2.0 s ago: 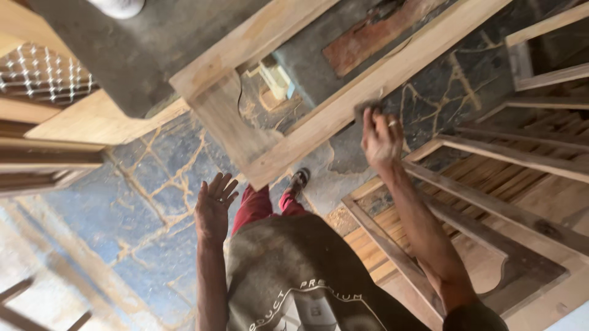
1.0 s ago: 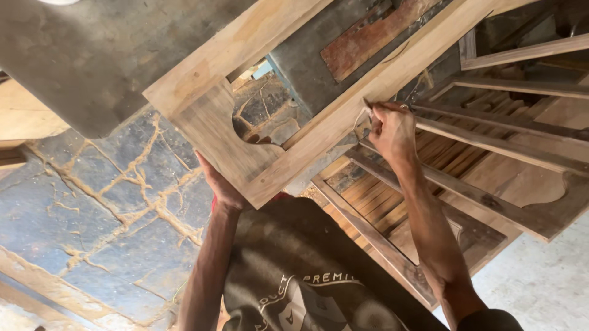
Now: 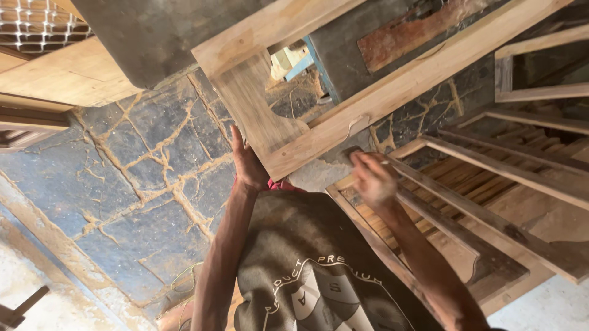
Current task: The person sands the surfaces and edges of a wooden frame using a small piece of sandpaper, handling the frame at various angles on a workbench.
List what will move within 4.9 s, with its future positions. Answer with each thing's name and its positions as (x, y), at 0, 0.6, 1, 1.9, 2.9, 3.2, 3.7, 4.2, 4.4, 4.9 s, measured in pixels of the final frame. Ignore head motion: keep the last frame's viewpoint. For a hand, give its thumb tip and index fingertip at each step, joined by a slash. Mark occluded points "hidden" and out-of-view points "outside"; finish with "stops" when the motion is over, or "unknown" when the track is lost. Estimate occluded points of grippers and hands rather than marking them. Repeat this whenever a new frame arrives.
long pale wooden frame: (354, 64) (353, 65) (351, 70) (352, 75) (391, 33) stops
small dark sandpaper piece: (352, 154) (354, 120) (324, 161) (410, 75) (401, 120) (380, 163) (394, 183) (369, 171) (369, 164) (392, 145)
left hand: (230, 130)/(273, 121) (231, 128)/(267, 116) (232, 130)/(270, 121) (230, 156)/(215, 153) (224, 174)/(241, 170) (218, 203)/(235, 199) (232, 194)/(244, 190) (233, 160)/(216, 140) (231, 110)/(197, 90) (216, 103)/(213, 100)
right hand: (360, 160)/(362, 163) (363, 127)/(361, 122) (333, 172)/(326, 158) (421, 79)/(413, 69) (403, 127)/(403, 126) (382, 166)/(379, 161) (399, 187)/(398, 182) (372, 172)/(368, 163) (374, 167)/(371, 159) (399, 147)/(397, 140)

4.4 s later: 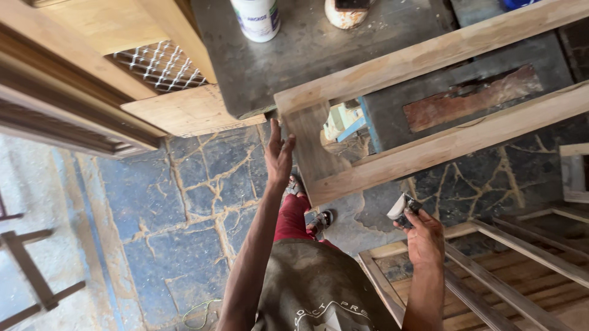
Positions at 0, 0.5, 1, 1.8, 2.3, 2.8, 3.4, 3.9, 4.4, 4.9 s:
long pale wooden frame: (442, 106) (442, 106) (442, 106) (442, 106) (442, 106) (442, 106) (442, 106) (442, 106) (442, 106) (446, 90)
small dark sandpaper piece: (404, 209) (429, 194) (486, 194) (580, 191) outside outside outside outside outside (569, 67)
left hand: (292, 136)/(271, 119) (282, 130)/(280, 129) (271, 127)/(275, 132) (389, 177)/(391, 178) (561, 138)/(554, 145) outside outside outside (471, 101)/(467, 103) (432, 69)/(419, 56)
right hand: (408, 212)/(407, 204) (435, 197)/(434, 191) (491, 198)/(490, 192) (586, 193)/(581, 185) outside outside outside outside outside (580, 63)/(580, 63)

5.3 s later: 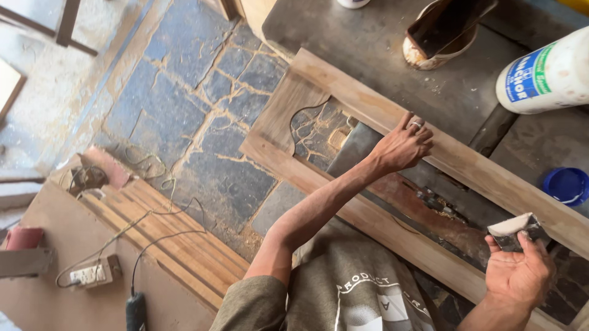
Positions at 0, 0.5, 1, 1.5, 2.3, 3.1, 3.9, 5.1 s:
long pale wooden frame: (423, 193) (436, 203) (432, 199) (442, 198) (554, 270) (505, 244) (456, 214) (456, 214)
small dark sandpaper piece: (515, 231) (504, 241) (480, 248) (483, 309) outside outside outside hidden
left hand: (429, 154)/(428, 145) (410, 194)/(417, 175) (392, 220)/(396, 199) (410, 223)/(414, 207) outside outside outside (361, 238)/(327, 224)
right hand: (526, 240)/(530, 234) (513, 250)/(517, 243) (482, 257)/(479, 247) (492, 321)/(487, 307) outside outside outside (539, 303)/(527, 287)

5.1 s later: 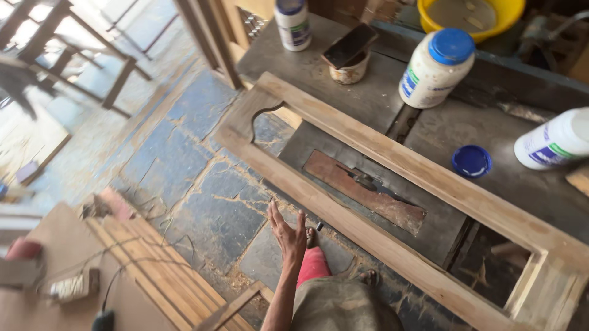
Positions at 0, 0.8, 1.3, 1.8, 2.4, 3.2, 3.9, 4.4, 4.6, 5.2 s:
long pale wooden frame: (387, 193) (387, 193) (426, 207) (426, 208) (426, 208) (425, 206) (423, 209) (419, 211) stops
small dark sandpaper piece: hidden outside outside outside outside outside (555, 330) outside outside outside
left hand: (302, 212)/(272, 202) (461, 232)/(457, 202) (533, 297)/(513, 290) (530, 292)/(509, 284) (526, 290)/(506, 289) (522, 289)/(501, 288) (524, 289)/(505, 287) (526, 292)/(511, 292) (527, 293)/(513, 294) (525, 290)/(509, 291)
right hand: (486, 281)/(476, 269) outside outside outside/(576, 330) outside outside outside/(563, 330) outside outside outside

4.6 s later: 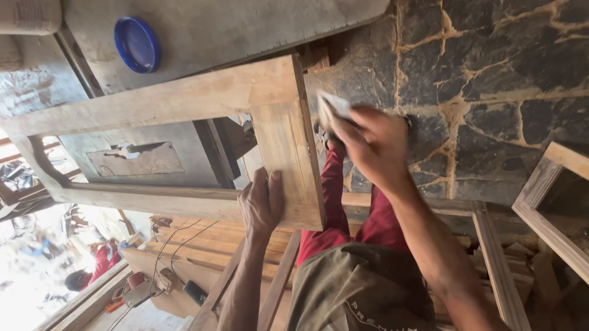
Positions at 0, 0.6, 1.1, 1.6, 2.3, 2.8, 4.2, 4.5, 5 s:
long pale wooden frame: (161, 152) (162, 148) (171, 145) (173, 140) (173, 143) (177, 141) (180, 142) (168, 145) (169, 146)
small dark sandpaper piece: (333, 109) (317, 74) (329, 110) (312, 106) (308, 79) (320, 145) (316, 131) (346, 117) (313, 116)
left hand: (275, 172)/(273, 178) (274, 170)/(272, 175) (274, 170)/(276, 175) (275, 168)/(276, 168) (269, 169)/(275, 178) (270, 167)/(274, 177) (271, 167)/(277, 177) (268, 168)/(274, 174) (271, 169)/(276, 166)
right hand: (339, 122)/(337, 127) (329, 84)/(322, 68) (343, 115)/(338, 109) (316, 119)/(316, 111) (318, 84)/(310, 74) (334, 137)/(320, 135) (331, 131)/(314, 126) (360, 128)/(352, 117) (323, 121)/(313, 109)

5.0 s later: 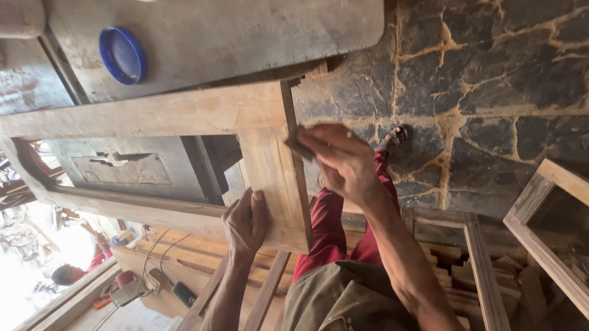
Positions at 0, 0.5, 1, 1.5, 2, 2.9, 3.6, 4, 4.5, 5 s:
long pale wooden frame: (152, 165) (140, 160) (152, 154) (160, 149) (158, 144) (162, 155) (117, 185) (114, 195) (98, 204) (109, 216)
small dark sandpaper piece: (299, 143) (318, 158) (298, 94) (298, 126) (297, 124) (304, 161) (284, 124) (315, 186) (358, 179) (274, 134)
left hand: (256, 193)/(262, 188) (256, 194)/(262, 192) (258, 195)/(258, 186) (256, 189)/(260, 183) (257, 185)/(258, 176) (254, 187)/(256, 178) (251, 194)/(250, 208) (248, 199)/(248, 214) (237, 202)/(235, 190) (228, 204)/(229, 195)
right hand: (309, 148)/(298, 137) (323, 155)/(334, 170) (311, 95)/(298, 96) (312, 137)/(309, 122) (313, 128)/(296, 110) (312, 161)/(305, 160) (308, 123)/(284, 116) (333, 174)/(313, 175) (365, 187)/(357, 177) (284, 133)/(276, 126)

